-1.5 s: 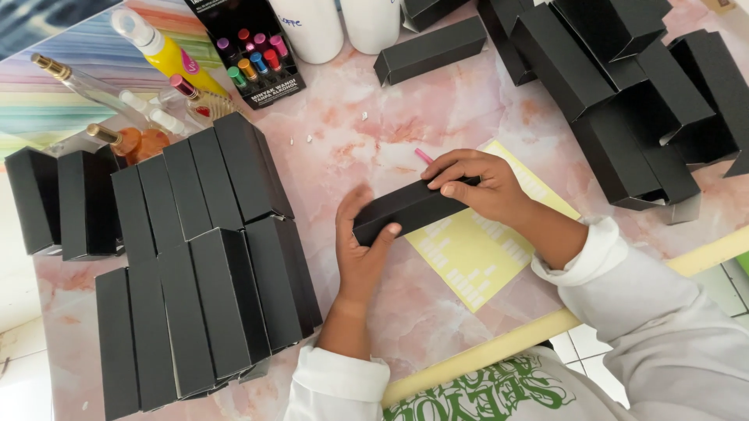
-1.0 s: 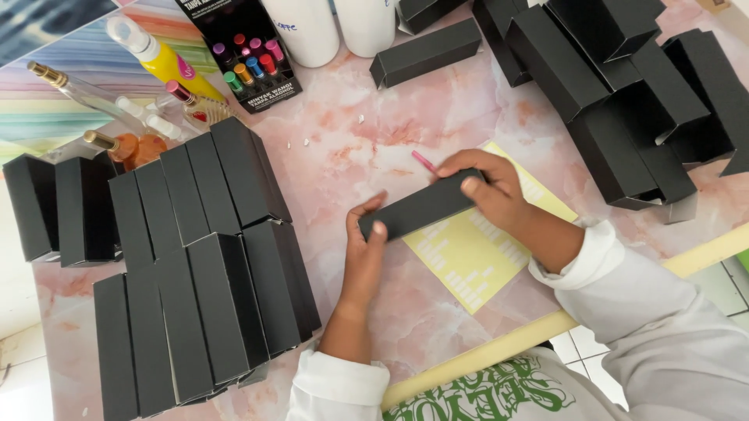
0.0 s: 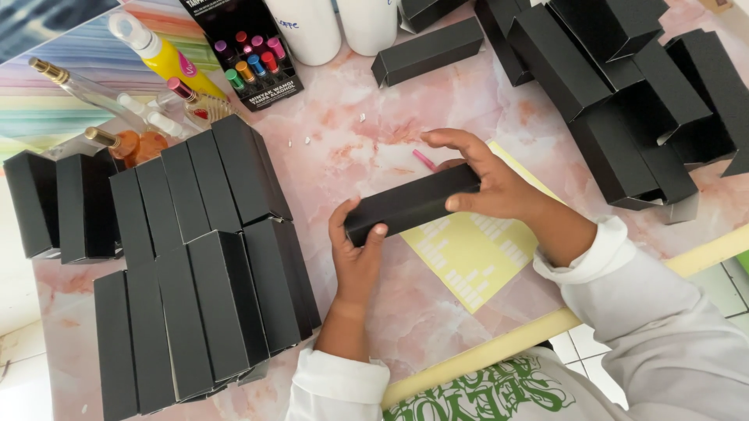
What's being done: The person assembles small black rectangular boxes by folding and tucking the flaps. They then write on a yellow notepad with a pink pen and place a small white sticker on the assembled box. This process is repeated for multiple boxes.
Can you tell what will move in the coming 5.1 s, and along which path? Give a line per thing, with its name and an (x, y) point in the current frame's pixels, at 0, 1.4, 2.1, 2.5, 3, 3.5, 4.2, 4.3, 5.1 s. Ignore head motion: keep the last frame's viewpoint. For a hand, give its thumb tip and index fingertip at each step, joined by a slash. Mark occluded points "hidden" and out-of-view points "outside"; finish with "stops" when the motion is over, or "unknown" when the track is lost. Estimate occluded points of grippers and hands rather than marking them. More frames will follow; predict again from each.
black rectangular cardboard box: (412, 203) (402, 189) (402, 196) (399, 194) (404, 200) (411, 199) (404, 199) (401, 196) (391, 192)
left hand: (379, 226)/(351, 202) (354, 211)/(361, 207) (361, 207)/(346, 190) (373, 210)/(358, 206) (403, 230)/(351, 194) (412, 221)/(367, 197) (392, 212)/(363, 207) (381, 208)/(358, 205) (367, 205)/(354, 202)
right hand: (442, 205)/(431, 134) (446, 165)/(437, 131) (447, 188)/(437, 146) (440, 179)/(436, 128) (442, 166)/(425, 156) (437, 181)/(435, 157) (431, 200)/(423, 159) (457, 202)/(423, 143) (445, 176)/(446, 170)

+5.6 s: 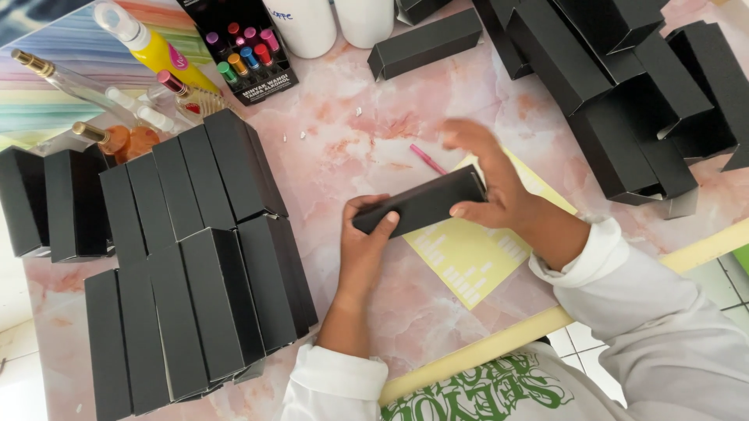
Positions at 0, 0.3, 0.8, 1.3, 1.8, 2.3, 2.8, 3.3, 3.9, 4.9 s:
black rectangular cardboard box: (419, 202) (429, 201) (410, 202) (402, 190) (406, 198) (409, 200) (410, 197) (404, 190) (392, 195) (381, 174)
left hand: (395, 213)/(374, 201) (427, 244)/(384, 190) (392, 218)/(380, 217) (379, 217)/(361, 208) (391, 216)/(382, 216) (396, 219)/(390, 214) (365, 210)/(359, 198) (402, 221)/(332, 184) (400, 225)/(362, 188) (388, 215)/(358, 177)
right hand: (449, 213)/(449, 136) (476, 133)/(446, 152) (428, 190)/(431, 178) (435, 209)/(425, 160) (425, 199)/(426, 186) (422, 197)/(424, 190) (437, 175)/(421, 141) (452, 140)/(431, 156) (412, 216)/(398, 178) (401, 204)/(393, 165)

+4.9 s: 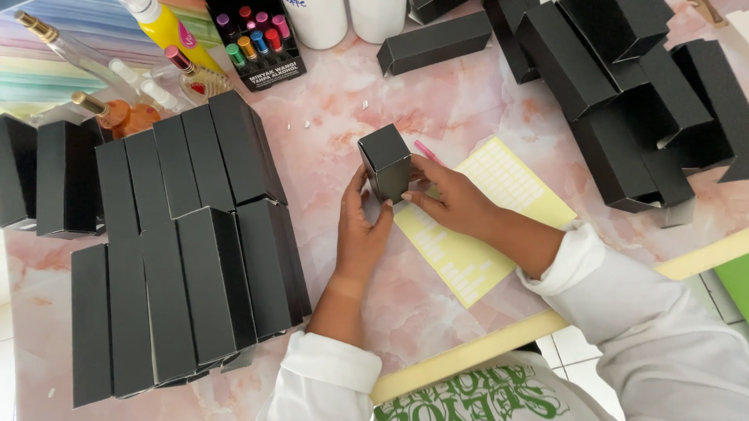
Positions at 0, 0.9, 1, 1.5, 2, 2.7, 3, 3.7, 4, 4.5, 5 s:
black rectangular cardboard box: (386, 165) (381, 169) (375, 167) (377, 168) (378, 174) (372, 169) (372, 169) (345, 165) (346, 164) (357, 166) (355, 165)
pink pen: (427, 152) (427, 152) (427, 152) (427, 152) (427, 152) (450, 174) (447, 171) (456, 223) (465, 189) (471, 158) (466, 170)
yellow sheet of white labels: (479, 228) (479, 228) (479, 228) (479, 228) (479, 228) (479, 228) (479, 228) (471, 197) (475, 176) stops
left hand: (390, 207)/(362, 166) (392, 205)/(362, 170) (390, 204)/(358, 170) (392, 208)/(362, 173) (388, 216)/(366, 180) (387, 215)/(365, 181) (386, 216)/(365, 181) (370, 206)/(343, 179) stops
right hand: (404, 197)/(398, 157) (398, 203)/(390, 159) (398, 200)/(388, 162) (391, 208)/(384, 180) (394, 219)/(388, 189) (462, 198)/(496, 188) (458, 189)/(465, 189) (432, 213)/(436, 191) (430, 179)/(423, 163) (416, 184)/(434, 194) (416, 192)/(437, 204)

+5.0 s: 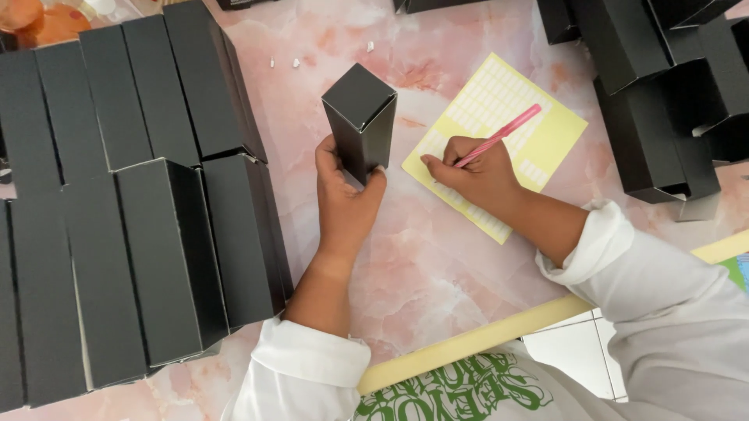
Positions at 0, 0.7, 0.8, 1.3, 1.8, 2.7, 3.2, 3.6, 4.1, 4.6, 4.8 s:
pink pen: (489, 140) (487, 141) (489, 139) (497, 136) (487, 132) (487, 132) (490, 131) (515, 107) (505, 130) (489, 136) (489, 136)
right hand: (427, 161)/(451, 177) (426, 164)/(451, 178) (427, 164)/(451, 178) (432, 159)/(452, 174) (430, 159)/(451, 173) (430, 159)/(451, 174) (432, 155)/(453, 171) (452, 116)/(457, 132) (431, 157)/(454, 168) (428, 159)/(450, 172) (428, 160)/(450, 173)

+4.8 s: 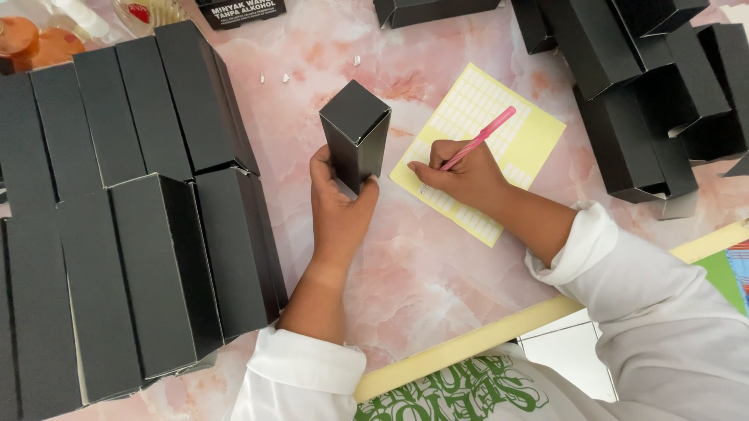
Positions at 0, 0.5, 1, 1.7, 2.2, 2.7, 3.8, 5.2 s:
pink pen: (473, 143) (471, 144) (472, 143) (460, 112) (485, 122) stops
small white sticker: (425, 188) (425, 188) (425, 188) (425, 188) (425, 188) hidden hidden (437, 170)
left hand: (371, 183)/(343, 149) (371, 182)/(344, 148) (372, 183)/(345, 149) (372, 184)/(343, 148) (374, 183)/(344, 147) (371, 183)/(342, 147) (370, 183)/(343, 148) (418, 205)/(406, 175)
right hand: (416, 168)/(438, 179) (417, 169)/(439, 180) (418, 165)/(440, 177) (470, 136)/(480, 119) (435, 195)/(433, 183) (443, 199)/(435, 188) (441, 195)/(434, 184) (442, 181)/(443, 178)

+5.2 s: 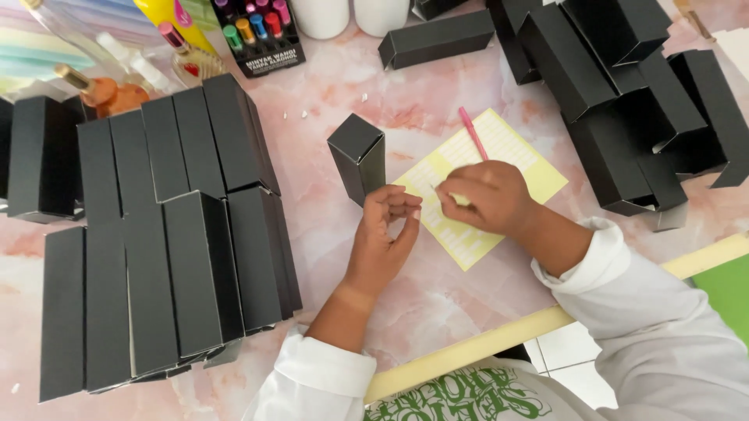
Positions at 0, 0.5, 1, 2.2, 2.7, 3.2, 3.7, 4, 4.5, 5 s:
black rectangular cardboard box: (358, 159) (358, 159) (358, 159) (346, 175) (344, 176) (347, 176) (340, 176) (385, 185) (433, 193) (440, 199)
small white sticker: (434, 187) (419, 202) (416, 212) (394, 216) (392, 211) (394, 211) (390, 208) hidden hidden hidden
left hand: (415, 216)/(404, 190) (411, 217)/(394, 184) (414, 221)/(402, 188) (350, 178)/(349, 181) (357, 183)/(345, 180) (359, 186)/(348, 181) (354, 185)/(342, 182) (399, 215)/(378, 178) (448, 279)/(381, 172) (452, 269)/(435, 190)
right hand: (439, 196)/(439, 194) (427, 211)/(426, 206) (426, 206)/(424, 201) (400, 215)/(405, 212) (400, 204)/(404, 203) (396, 209)/(412, 192) (400, 212)/(418, 196) (430, 171)/(429, 128) (437, 146)/(435, 125) (460, 121)/(446, 125)

